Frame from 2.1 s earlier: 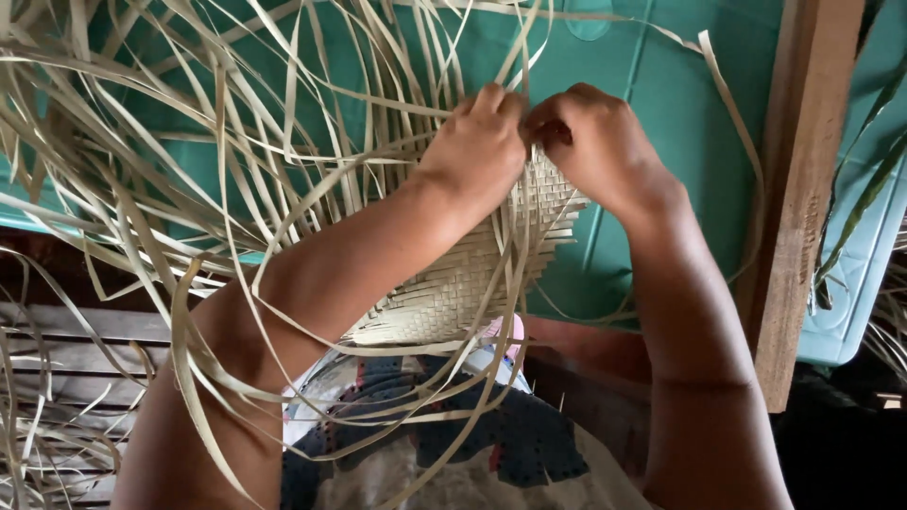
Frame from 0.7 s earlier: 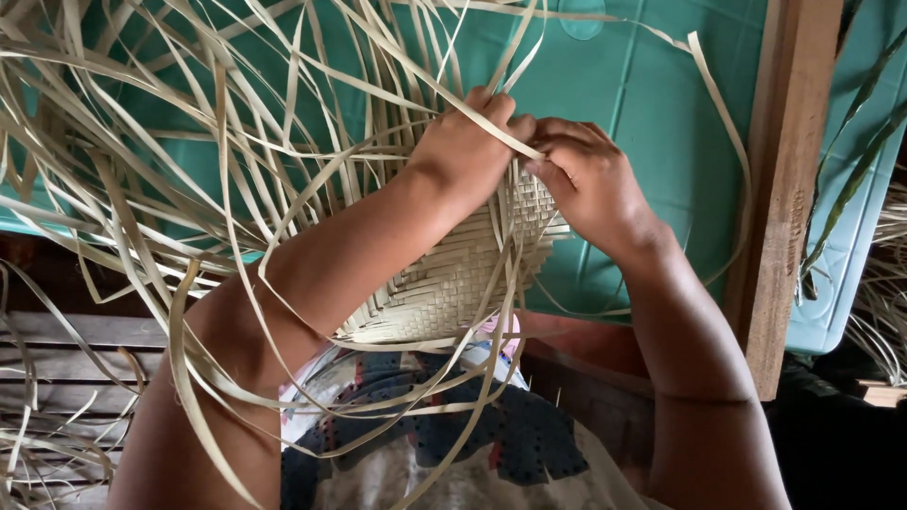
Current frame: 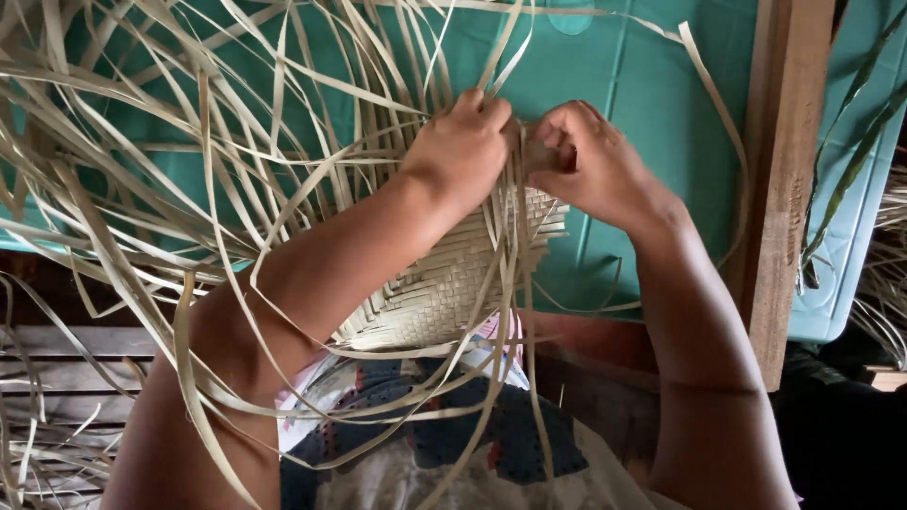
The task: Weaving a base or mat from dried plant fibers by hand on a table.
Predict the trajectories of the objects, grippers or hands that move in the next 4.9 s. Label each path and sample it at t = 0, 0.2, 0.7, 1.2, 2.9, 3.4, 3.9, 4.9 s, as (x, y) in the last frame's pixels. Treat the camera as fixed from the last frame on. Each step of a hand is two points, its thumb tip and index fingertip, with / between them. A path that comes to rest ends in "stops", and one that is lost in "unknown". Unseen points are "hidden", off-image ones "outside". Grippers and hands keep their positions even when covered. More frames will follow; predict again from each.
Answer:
woven palm-strip mat with long loose strands: (461, 259) (460, 260) (460, 261) (463, 259) (477, 248) (467, 253) (470, 240) (465, 236)
left hand: (485, 162)/(486, 150) (483, 160)/(486, 153) (497, 148)/(500, 144) (500, 141)/(508, 143) (508, 140)/(510, 133) (525, 157)/(518, 129) (519, 154)/(516, 117) (485, 120)/(497, 90)
right hand: (536, 181)/(543, 146) (537, 163)/(544, 143) (540, 153)/(532, 138) (535, 139)/(533, 126) unknown

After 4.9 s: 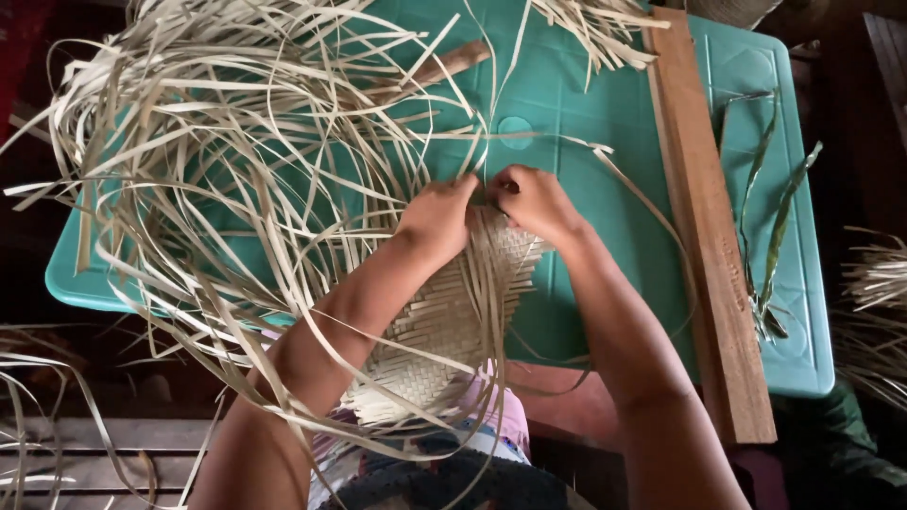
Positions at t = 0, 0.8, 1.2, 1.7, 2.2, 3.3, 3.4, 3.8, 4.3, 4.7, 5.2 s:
left hand: (461, 213)/(468, 192) (481, 206)/(482, 187) (477, 209)/(482, 193) (478, 207)/(483, 205) (481, 209)/(481, 212) (483, 214)/(479, 210) (483, 213)/(479, 208) (482, 217)/(479, 211) (485, 216)/(481, 211) (483, 212)/(484, 206) (487, 208)/(489, 196)
right hand: (489, 194)/(492, 190) (492, 208)/(493, 184) (501, 218)/(500, 207) (486, 225)/(501, 241) (513, 209)/(500, 196) (509, 175)/(518, 166) (501, 178)/(504, 172) (486, 173)/(496, 173) (494, 184)/(488, 177) (488, 185)/(491, 163) (502, 208)/(491, 182)

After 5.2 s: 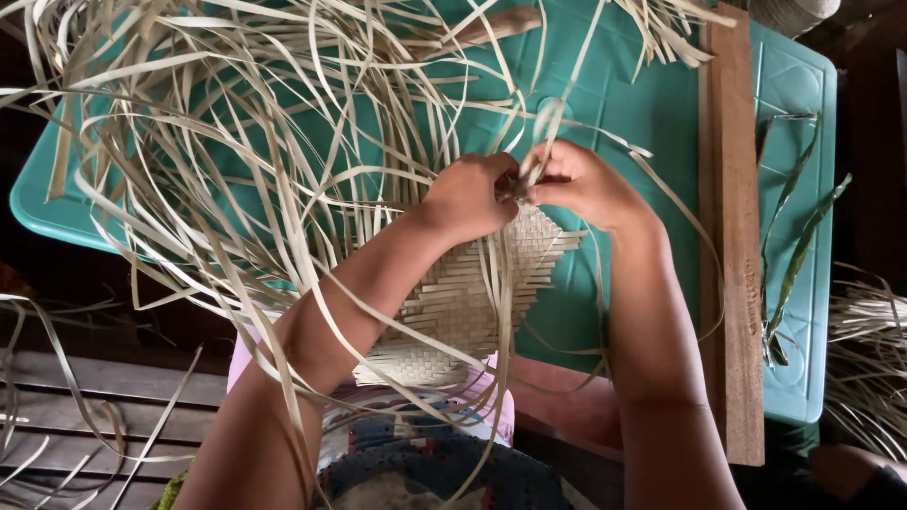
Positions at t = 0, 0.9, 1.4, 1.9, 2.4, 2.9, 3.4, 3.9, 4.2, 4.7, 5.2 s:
left hand: (514, 192)/(517, 180) (490, 190)/(492, 179) (494, 193)/(499, 181) (477, 255)/(531, 197) (469, 241)/(506, 282) (502, 204)/(493, 200) (479, 264)/(490, 256) (492, 215)/(492, 211) (473, 216)/(487, 208) (481, 236)/(487, 216) (481, 234)/(474, 240)
right hand: (530, 195)/(524, 165) (521, 199)/(525, 175) (537, 182)/(519, 174) (534, 178)/(523, 174) (536, 179)/(518, 180) (535, 178)/(524, 180) (534, 168)/(528, 164) (538, 164)/(530, 165) (535, 161)/(528, 161) (532, 163)/(526, 155) (521, 170)/(527, 133)

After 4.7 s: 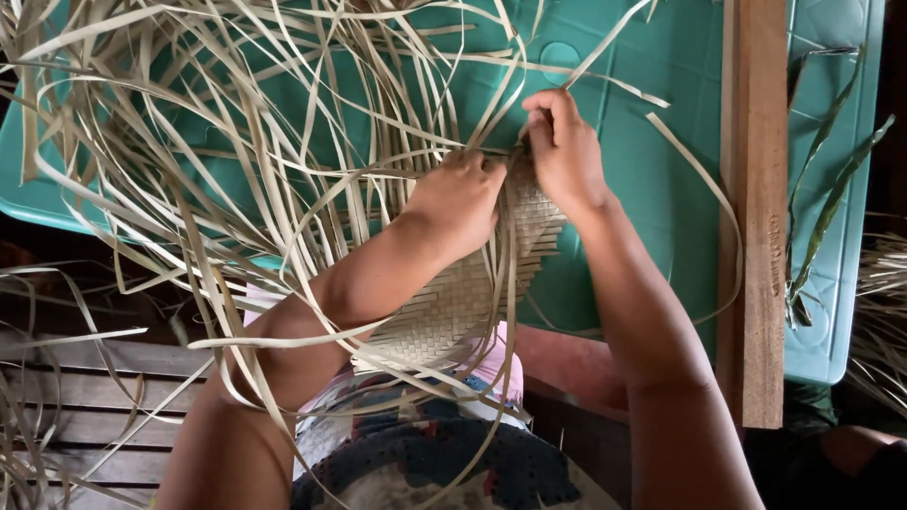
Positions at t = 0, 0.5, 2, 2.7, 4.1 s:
left hand: (482, 201)/(489, 179) (483, 198)/(476, 205) (497, 208)/(501, 194) (502, 202)/(508, 188) (260, 446)/(262, 449)
right hand: (536, 117)/(530, 108) (523, 126)/(529, 83) (515, 135)/(515, 126) (518, 153)/(517, 142) (519, 129)/(512, 123)

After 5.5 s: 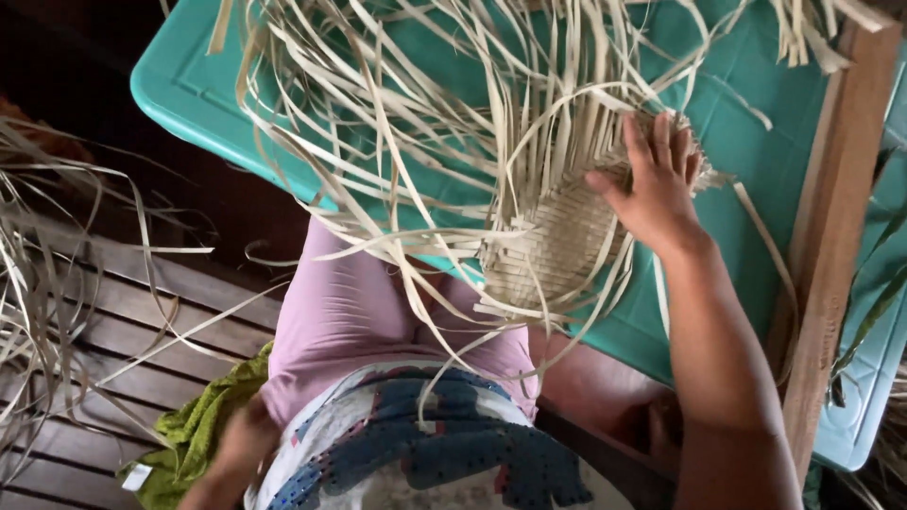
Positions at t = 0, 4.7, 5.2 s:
right hand: (590, 173)/(629, 116) (531, 311)/(530, 294) (530, 316)/(531, 294)

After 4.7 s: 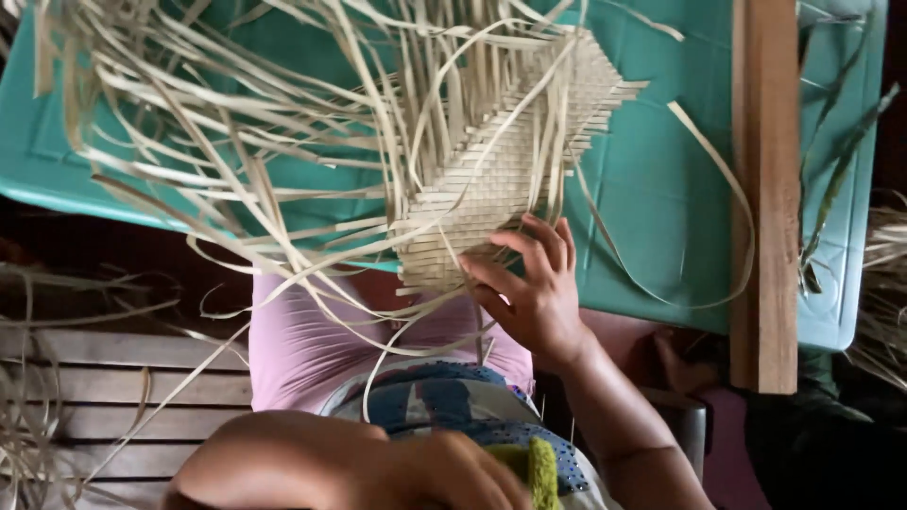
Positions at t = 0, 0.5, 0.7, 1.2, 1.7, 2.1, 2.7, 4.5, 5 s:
woven palm-strip mat with long loose strands: (493, 163) (489, 159) (495, 160) (497, 159) (500, 159) (500, 159) (514, 132) (519, 157) (519, 159)
lime green cloth: hidden hidden hidden (466, 441) (281, 437) (249, 466) (222, 415) stops
right hand: (475, 281)/(466, 264) (475, 286)/(466, 263) (490, 284)/(468, 262) (505, 267)/(483, 261) (531, 268)/(517, 249) (551, 230)/(545, 198) (523, 194)/(595, 120) (551, 110)/(558, 48) (525, 73)/(550, 18)

